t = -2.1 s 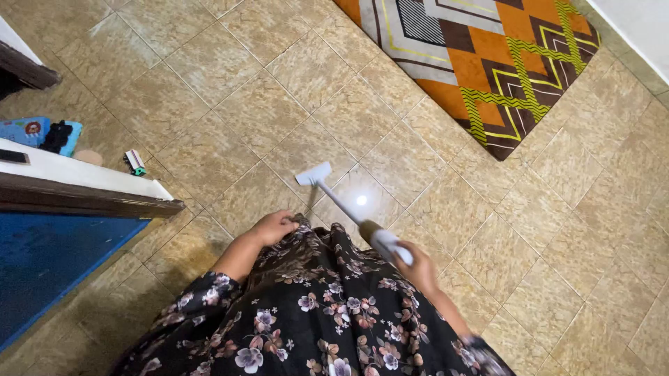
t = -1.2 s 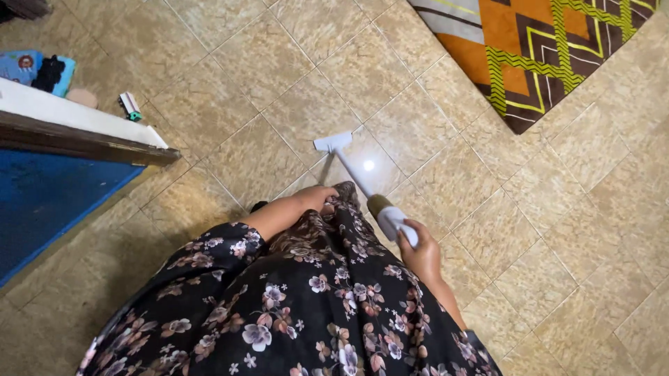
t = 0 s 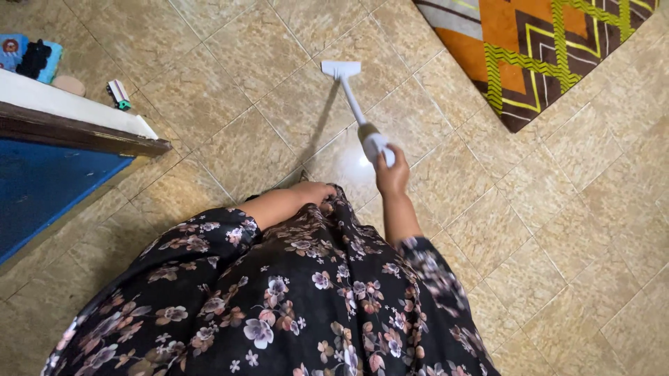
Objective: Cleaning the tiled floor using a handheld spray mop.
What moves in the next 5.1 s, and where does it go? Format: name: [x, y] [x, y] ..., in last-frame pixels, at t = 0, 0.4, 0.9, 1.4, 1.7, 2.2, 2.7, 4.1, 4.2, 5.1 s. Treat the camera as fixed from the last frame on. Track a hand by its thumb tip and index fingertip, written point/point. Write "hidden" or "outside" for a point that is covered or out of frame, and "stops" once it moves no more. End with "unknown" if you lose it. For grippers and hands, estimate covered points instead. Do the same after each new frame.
white handheld spray mop: [363, 122] [359, 152] [350, 147] [344, 157] [354, 188] [324, 142] [335, 188] [294, 130] [309, 147] [295, 136]
left hand: [330, 210]/[335, 195] [328, 208]/[335, 193] [327, 205]/[331, 189] [337, 200]/[346, 188] [336, 211]/[344, 195] [336, 210]/[342, 189] [344, 193]/[344, 198] [331, 192]/[327, 173] [331, 197]/[334, 187] [331, 199]/[329, 177]
right hand: [380, 152]/[389, 144] [377, 188]/[386, 178] [365, 171]/[373, 161] [368, 191]/[376, 180] [379, 218]/[386, 207] [341, 172]/[348, 161] [357, 213]/[362, 200] [313, 157]/[318, 143] [333, 176]/[339, 162] [320, 166]/[324, 153]

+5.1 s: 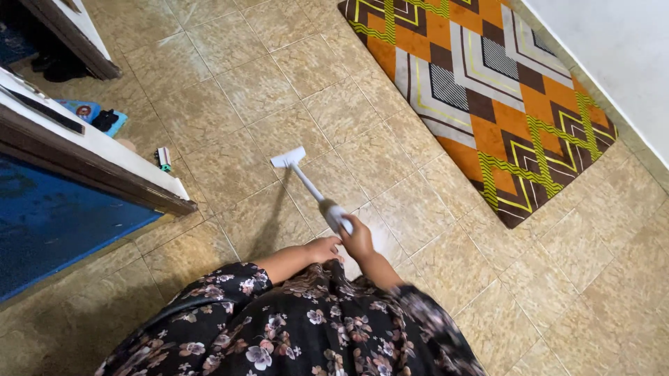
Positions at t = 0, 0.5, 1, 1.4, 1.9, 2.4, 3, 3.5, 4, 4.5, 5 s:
white handheld spray mop: [320, 198] [342, 235] [310, 196] [340, 239] [295, 171] [324, 228] [280, 180] [306, 220] [275, 173] [315, 228] [306, 201]
left hand: [344, 260]/[342, 241] [342, 251]/[345, 246] [336, 242]/[329, 225] [335, 245]/[342, 239] [334, 253]/[332, 238] [335, 245]/[335, 246] [319, 247]/[319, 242] [325, 264]/[325, 258] [317, 253]/[317, 246] [335, 255]/[338, 253] [344, 266]/[342, 260]
right hand: [339, 226]/[343, 215] [369, 266]/[374, 255] [331, 222]/[334, 210] [380, 269]/[383, 258] [314, 188]/[319, 179] [364, 257]/[368, 246] [302, 205]/[306, 194] [340, 253]/[345, 242] [296, 196]/[299, 186] [353, 255]/[355, 241] [340, 226]/[341, 215]

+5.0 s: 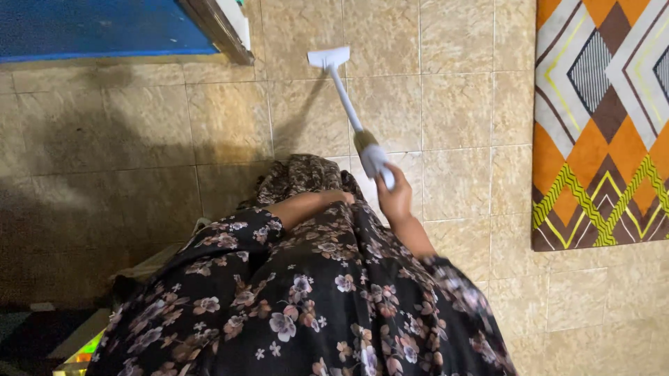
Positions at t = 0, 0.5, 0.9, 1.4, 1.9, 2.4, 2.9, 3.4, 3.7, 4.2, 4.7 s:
white handheld spray mop: [358, 127] [376, 197] [323, 120] [381, 205] [336, 147] [418, 231] [472, 116] [451, 208] [490, 147] [494, 110] [470, 138]
left hand: [357, 209]/[357, 202] [361, 212]/[360, 206] [356, 211]/[353, 206] [349, 217]/[346, 207] [354, 210]/[356, 202] [370, 204]/[370, 194] [416, 180]/[417, 172] [406, 150]/[407, 147] [449, 167]/[447, 163] [471, 133]/[461, 128] [443, 157]/[442, 147]
right hand: [377, 174]/[385, 164] [415, 255]/[420, 241] [349, 160]/[355, 147] [428, 259]/[431, 246] [361, 188]/[364, 172] [419, 289]/[431, 286] [464, 152]/[474, 150] [426, 261]/[443, 255] [482, 180]/[491, 186] [495, 124]/[469, 121] [520, 166]/[510, 162]

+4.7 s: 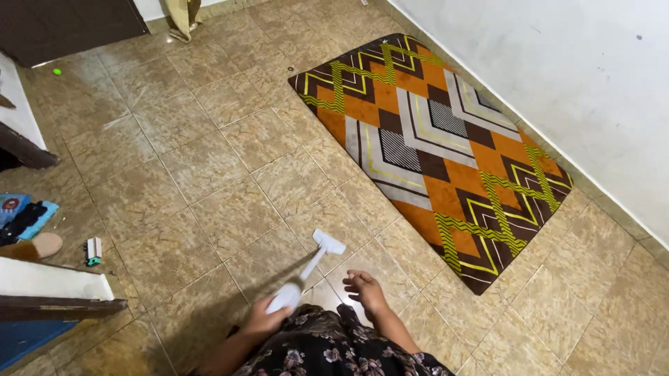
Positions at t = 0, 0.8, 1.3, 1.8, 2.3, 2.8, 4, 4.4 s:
white handheld spray mop: [303, 277] [295, 279] [336, 208] [274, 263] [328, 212] [282, 268] [315, 254] [355, 236]
left hand: [290, 309]/[288, 298] [275, 311]/[272, 307] [330, 218]/[323, 218] [250, 289]/[247, 290] [321, 231]/[314, 230] [257, 291]/[257, 289] [298, 275]/[295, 271] [347, 250]/[342, 247]
right hand: [352, 273]/[348, 271] [383, 275]/[380, 270] [379, 267]/[375, 262] [364, 257]/[361, 252] [332, 254]/[332, 249] [348, 251]/[347, 247] [383, 258]/[379, 252] [387, 257]/[384, 252]

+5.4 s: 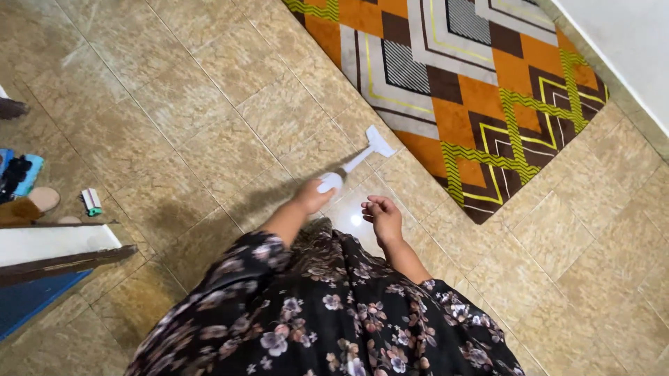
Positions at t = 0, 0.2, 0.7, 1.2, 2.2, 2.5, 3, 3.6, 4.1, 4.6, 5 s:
white handheld spray mop: [347, 168] [298, 196] [342, 168] [286, 201] [262, 203] [225, 239] [264, 173] [260, 186] [266, 187] [309, 183] [378, 153]
left hand: [336, 192]/[331, 191] [267, 227]/[264, 216] [326, 196]/[322, 195] [252, 236]/[249, 228] [230, 244]/[230, 238] [189, 288]/[182, 291] [254, 207]/[253, 207] [240, 223]/[237, 224] [238, 227]/[238, 224] [291, 217]/[289, 216] [403, 180]/[404, 190]
right hand: [372, 203]/[369, 197] [373, 204]/[370, 198] [376, 211]/[374, 206] [377, 209]/[374, 205] [370, 202]/[368, 198] [365, 201]/[363, 198] [357, 197]/[354, 194] [361, 202]/[358, 198] [371, 209]/[369, 205] [393, 206]/[390, 201] [404, 193]/[404, 184]

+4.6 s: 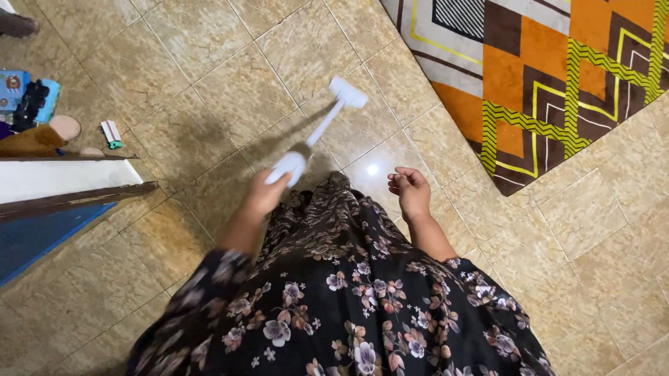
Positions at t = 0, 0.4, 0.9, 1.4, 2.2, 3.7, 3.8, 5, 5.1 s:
white handheld spray mop: [310, 142] [391, 114] [460, 168] [432, 7] outside outside outside [431, 87] [440, 106]
left hand: [289, 178]/[287, 176] [415, 147]/[415, 157] [399, 151]/[395, 144] [333, 127]/[325, 128] [325, 78]/[317, 82] [322, 96]/[316, 99] [320, 96]/[311, 97] [315, 141]/[304, 140] [323, 136]/[312, 133]
right hand: [399, 175]/[396, 170] [412, 162]/[414, 152] [504, 222]/[517, 209] [465, 19]/[477, 9] [490, 5]/outside outside outside [484, 109]/[489, 98] [487, 132]/[492, 120]

